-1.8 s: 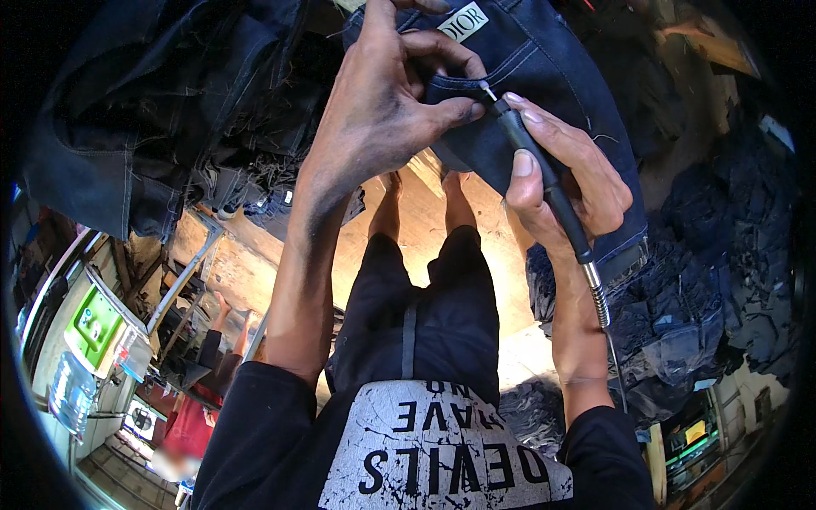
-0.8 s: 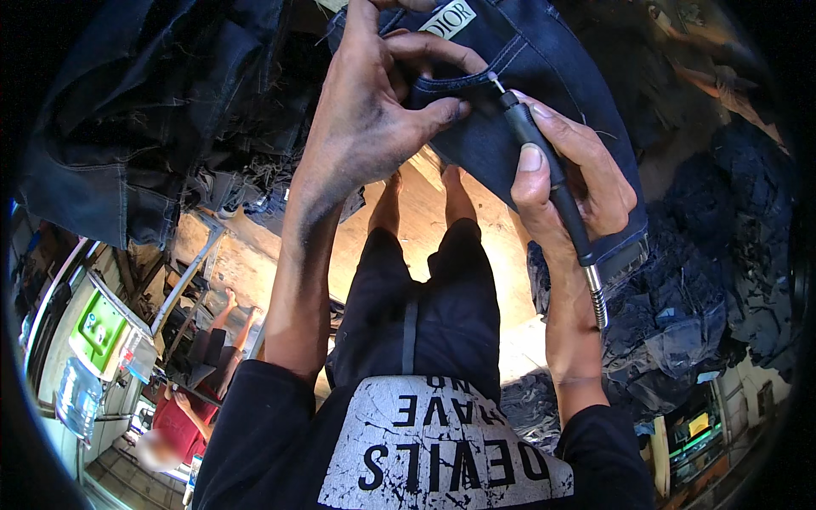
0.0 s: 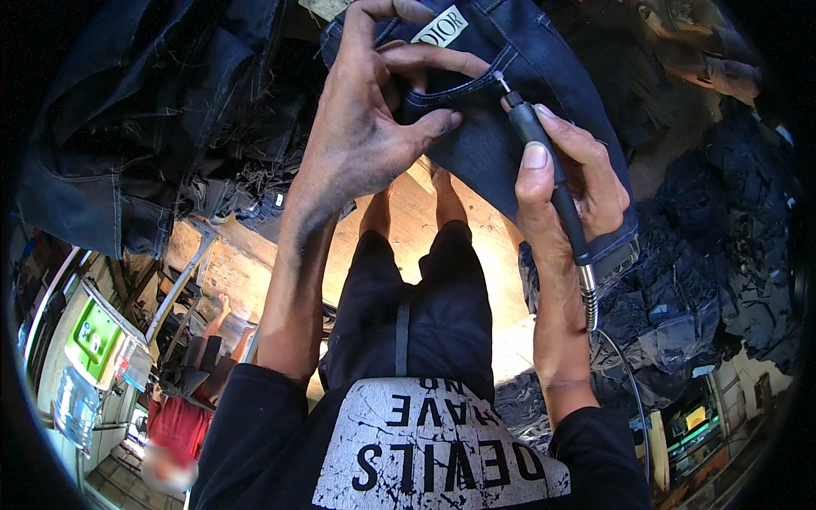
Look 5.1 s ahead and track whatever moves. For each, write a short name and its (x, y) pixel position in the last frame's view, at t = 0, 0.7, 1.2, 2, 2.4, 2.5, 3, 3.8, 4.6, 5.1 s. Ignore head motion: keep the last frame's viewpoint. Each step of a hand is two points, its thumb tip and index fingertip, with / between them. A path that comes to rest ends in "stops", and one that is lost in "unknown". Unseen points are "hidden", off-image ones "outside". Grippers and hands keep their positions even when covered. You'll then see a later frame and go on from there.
black pen-shaped rotary grinder with cable: (556, 181) (568, 178) (573, 174) (610, 187) (626, 191) (633, 191) (564, 284) (563, 282) (575, 278) (585, 280)
dark denim shorts with white label: (535, 102) (515, 105) (510, 104) (449, 53) (448, 63) (458, 72) (465, 122) (464, 139) (462, 131) (462, 121)
left hand: (462, 111)/(419, 20) (472, 117)/(442, 23) (467, 117)/(448, 28) outside (514, 204)/(468, 163) (526, 205)/(490, 151) (500, 205)/(487, 184) (498, 207)/(488, 190) (493, 205)/(483, 187) (492, 186)/(493, 169)
right hand: (527, 146)/(544, 109) (541, 135)/(553, 105) (547, 129)/(557, 97) (569, 146)/(610, 124) (594, 147)/(616, 125) (597, 146)/(624, 125) (549, 253)/(552, 232) (544, 249)/(549, 228) (557, 242)/(566, 222) (574, 249)/(578, 227)

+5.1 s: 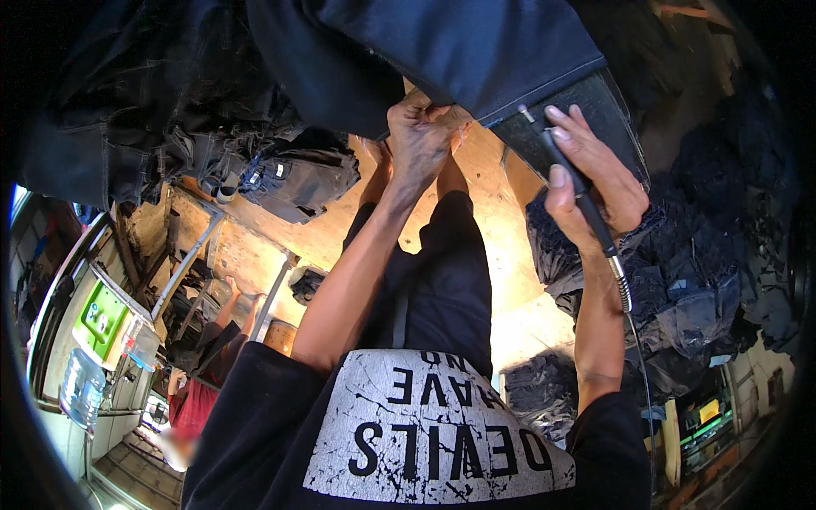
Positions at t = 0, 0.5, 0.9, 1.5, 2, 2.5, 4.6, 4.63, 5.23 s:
black pen-shaped rotary grinder with cable: (580, 194) (565, 203) (569, 200) (580, 200) (585, 197) (589, 193) (633, 155) (645, 172) (684, 260)
dark denim shorts with white label: (427, 45) (429, 52) (435, 52) (433, 48) (436, 46) (433, 48) outside outside (592, 144)
left hand: (468, 110)/(466, 90) (471, 109)/(467, 97) (464, 108)/(464, 104) (454, 116)/(457, 110) (450, 121)/(446, 118) (452, 122)/(446, 122) outside outside (551, 120)/(524, 75)
right hand: (562, 156)/(561, 125) (539, 171)/(534, 141) (547, 167)/(545, 135) (557, 164)/(557, 131) (565, 162)/(565, 127) (571, 160)/(572, 124) (599, 80)/(628, 77) (605, 88)/(633, 85) (681, 208)/(689, 206)

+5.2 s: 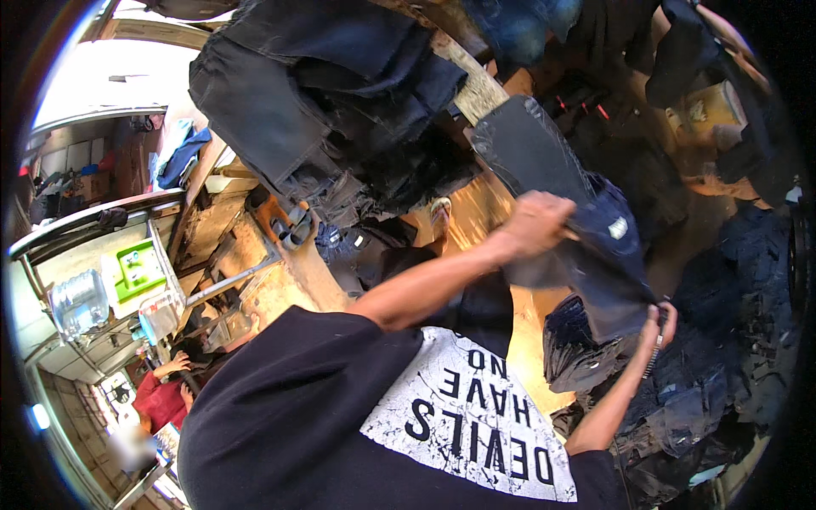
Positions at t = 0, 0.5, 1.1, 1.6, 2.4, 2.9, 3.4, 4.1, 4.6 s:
black pen-shaped rotary grinder with cable: (659, 338) (588, 257) (587, 236) (536, 197) (532, 192) (535, 189) (539, 189) (540, 182) (540, 178)
dark denim shorts with white label: (593, 255) (539, 163) (530, 160) (524, 147) stops
left hand: (570, 235)/(560, 211) (530, 115)/(508, 84) (517, 172)/(503, 137) (502, 171)/(477, 132) (500, 172)/(473, 131) (500, 172)/(473, 132) (501, 174)/(475, 134) stops
right hand: (657, 301)/(663, 298) (569, 236)/(574, 228) (572, 202)/(569, 195) (522, 181)/(521, 166) (518, 180)/(521, 164) (520, 177)/(524, 161) (525, 176)/(528, 160) (528, 170)/(532, 153) (527, 166)/(535, 150)

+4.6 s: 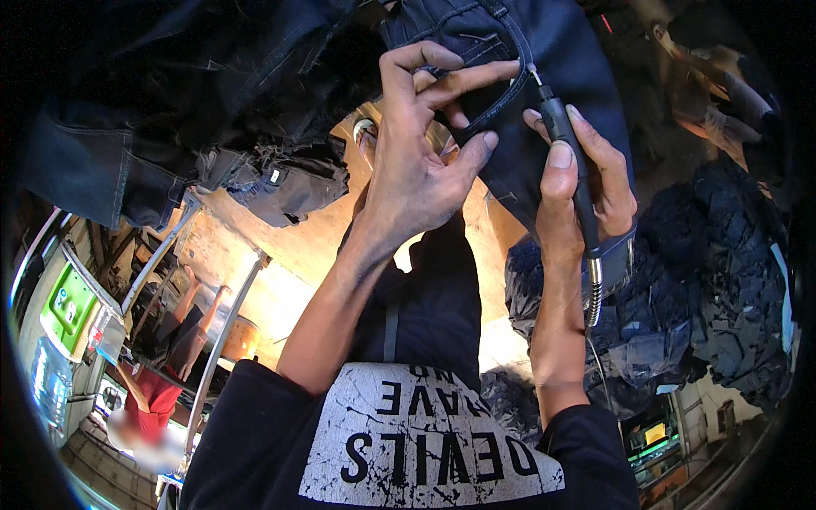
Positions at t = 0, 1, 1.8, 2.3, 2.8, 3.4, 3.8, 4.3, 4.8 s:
black pen-shaped rotary grinder with cable: (578, 181) (566, 247) (577, 284) (574, 286) (580, 285) (586, 283) (590, 279) (591, 285) (583, 285)
dark denim shorts with white label: (542, 102) (512, 71) (529, 142) (532, 157) (533, 156) (526, 153) (523, 145) (514, 127) (520, 135)
left hand: (482, 138)/(453, 73) (487, 107)/(380, 48) (522, 218)/(497, 221) (526, 222)/(498, 228) (525, 223)/(507, 218) (521, 221)/(504, 214) (516, 221)/(502, 208) (493, 186)/(489, 188) (501, 182)/(479, 197)
right hand: (557, 150)/(573, 111) (553, 212)/(571, 204) (567, 259)/(572, 242) (557, 260)/(563, 243) (565, 258)/(574, 239) (573, 258)/(584, 235) (577, 251)/(590, 232) (580, 258)/(588, 239) (568, 259)/(576, 239)

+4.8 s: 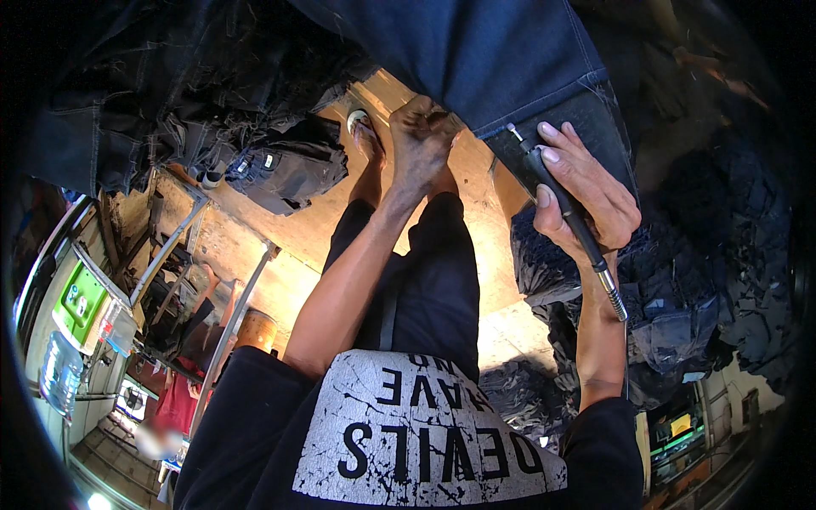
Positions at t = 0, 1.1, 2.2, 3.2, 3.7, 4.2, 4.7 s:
black pen-shaped rotary grinder with cable: (567, 210) (583, 198) (597, 190) (609, 115) (620, 289) (551, 351) (469, 342)
dark denim shorts with white label: (472, 57) (463, 56) (465, 59) outside (576, 172) (536, 283) (251, 236)
left hand: (462, 114)/(434, 130) (449, 130)/(430, 127) (438, 120)/(433, 120) outside (555, 73)/(523, 2) (505, 251)/(504, 231) (278, 258)/(277, 252)
right hand: (541, 177)/(545, 147) (562, 169)/(572, 137) (580, 163)/(592, 130) (597, 79)/(615, 70) (641, 268)/(650, 266) (554, 327)/(562, 325) (450, 318)/(461, 312)

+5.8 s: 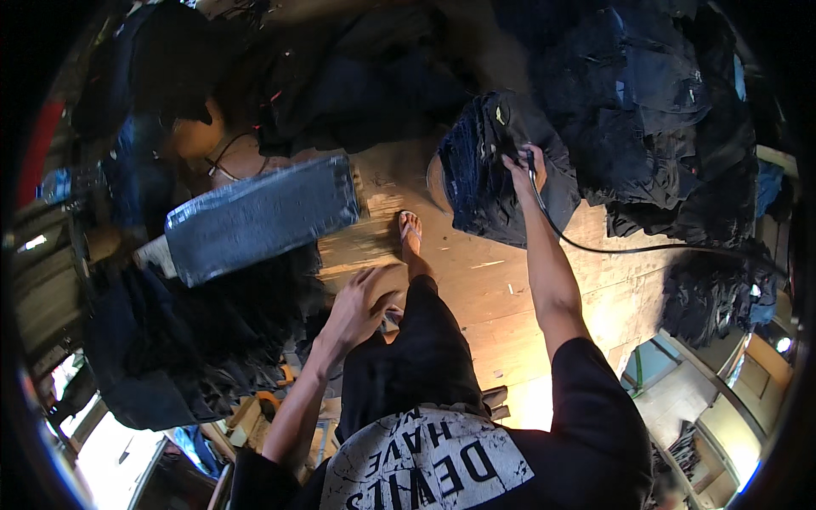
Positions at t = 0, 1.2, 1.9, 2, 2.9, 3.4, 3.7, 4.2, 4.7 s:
black pen-shaped rotary grinder with cable: (532, 172) (261, 217) (230, 245) (230, 245) (233, 243) (232, 240) (232, 238) (228, 238) (230, 230)
dark denim shorts with white label: (504, 166) (256, 220) (243, 215) stops
left hand: (397, 295)/(396, 266) (220, 258)/(204, 229) (225, 243)/(192, 228) (224, 243)/(192, 228) (212, 240)/(189, 231) stops
right hand: (505, 157)/(525, 147) (247, 233)/(234, 204) (221, 244)/(210, 235) (225, 245)/(211, 236) (228, 244)/(213, 233) (227, 239)/(213, 229) (228, 239)/(213, 226) (223, 239)/(210, 224) (222, 233)/(215, 214)

